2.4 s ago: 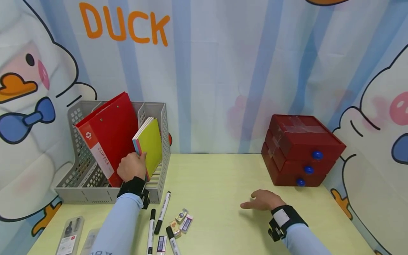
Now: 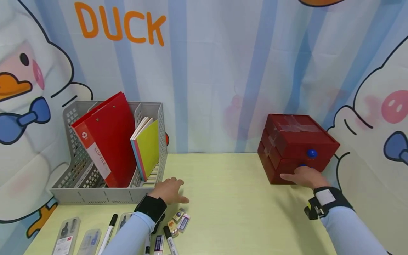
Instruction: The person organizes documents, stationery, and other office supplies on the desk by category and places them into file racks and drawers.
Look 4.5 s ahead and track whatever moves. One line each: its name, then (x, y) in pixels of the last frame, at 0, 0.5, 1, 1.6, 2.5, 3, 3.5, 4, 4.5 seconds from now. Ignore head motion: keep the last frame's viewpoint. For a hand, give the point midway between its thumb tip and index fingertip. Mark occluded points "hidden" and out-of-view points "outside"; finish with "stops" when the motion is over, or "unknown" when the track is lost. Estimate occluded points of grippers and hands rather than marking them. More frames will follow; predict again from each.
red drawer with blue knob: (307, 149) (307, 149) (311, 150) (316, 155) (323, 164) stops
left hand: (187, 188) (186, 189) (186, 189) (187, 190) (187, 189) (186, 189) (186, 190) (185, 200) (180, 208)
right hand: (279, 175) (302, 161) (305, 157) (311, 169) (322, 181) (319, 184) (292, 192) (256, 188) (240, 193)

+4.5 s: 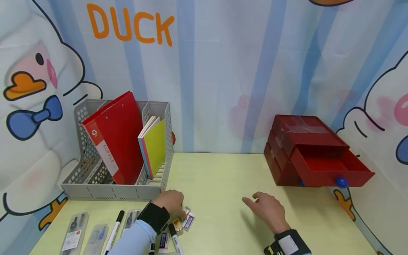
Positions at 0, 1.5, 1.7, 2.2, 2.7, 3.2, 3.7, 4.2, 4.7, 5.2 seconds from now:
pale patterned eraser: (186, 211) (208, 207) (211, 208) (215, 208) (229, 190) (260, 162) (306, 149) (306, 157) hidden hidden
left hand: (185, 207) (204, 202) (208, 203) (210, 204) (203, 194) (189, 193) (190, 192) (188, 193) (187, 193) (190, 203)
right hand: (245, 194) (209, 207) (210, 206) (212, 205) (229, 188) (257, 162) (298, 155) (305, 159) unknown

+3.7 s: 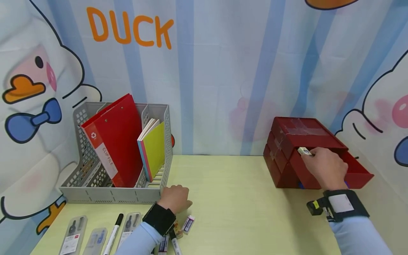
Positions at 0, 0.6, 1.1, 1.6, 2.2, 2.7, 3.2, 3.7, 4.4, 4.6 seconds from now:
white eraser with purple sleeve: (188, 225) (188, 225) (188, 225) (188, 225) (188, 225) (188, 228) (190, 225) (200, 213) (208, 214) (210, 214)
left hand: (189, 195) (188, 196) (186, 196) (189, 206) (191, 213) (191, 215) (191, 214) (197, 207) (208, 205) (209, 205)

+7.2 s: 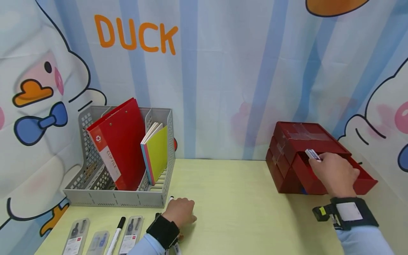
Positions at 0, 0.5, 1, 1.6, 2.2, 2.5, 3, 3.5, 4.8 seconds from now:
white eraser with purple sleeve: (313, 155) (313, 159) hidden hidden hidden (310, 172) stops
yellow-orange eraser: hidden (180, 237) (180, 237) (180, 237) (180, 237) (180, 237) (190, 231) (194, 228) (210, 224)
left hand: (193, 208) (192, 208) (191, 208) (186, 210) (178, 217) (178, 219) (188, 216) (191, 219) (206, 219)

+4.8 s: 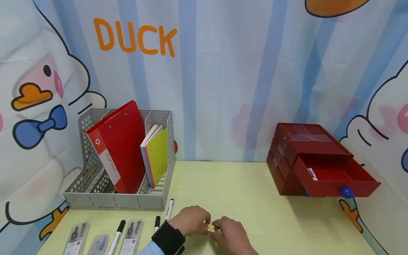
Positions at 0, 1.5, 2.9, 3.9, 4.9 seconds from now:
yellow-orange eraser: (211, 227) (253, 191) (318, 165) hidden (317, 173)
left hand: (206, 222) (192, 212) (191, 212) (186, 209) (171, 225)
right hand: (211, 224) (250, 188) (313, 169) (309, 169) (241, 193)

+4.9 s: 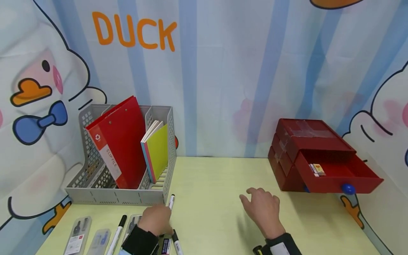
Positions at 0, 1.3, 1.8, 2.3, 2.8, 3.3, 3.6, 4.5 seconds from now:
white eraser with purple sleeve: (166, 246) (167, 241) (191, 226) (215, 210) (216, 208) (225, 207) (236, 201) (276, 165)
left hand: (172, 220) (175, 223) (193, 201) (212, 203) (213, 200) (200, 198) (191, 206) (190, 208)
right hand: (242, 189) (238, 198) (230, 201) (213, 207) (214, 206) (224, 203) (234, 196) (270, 167)

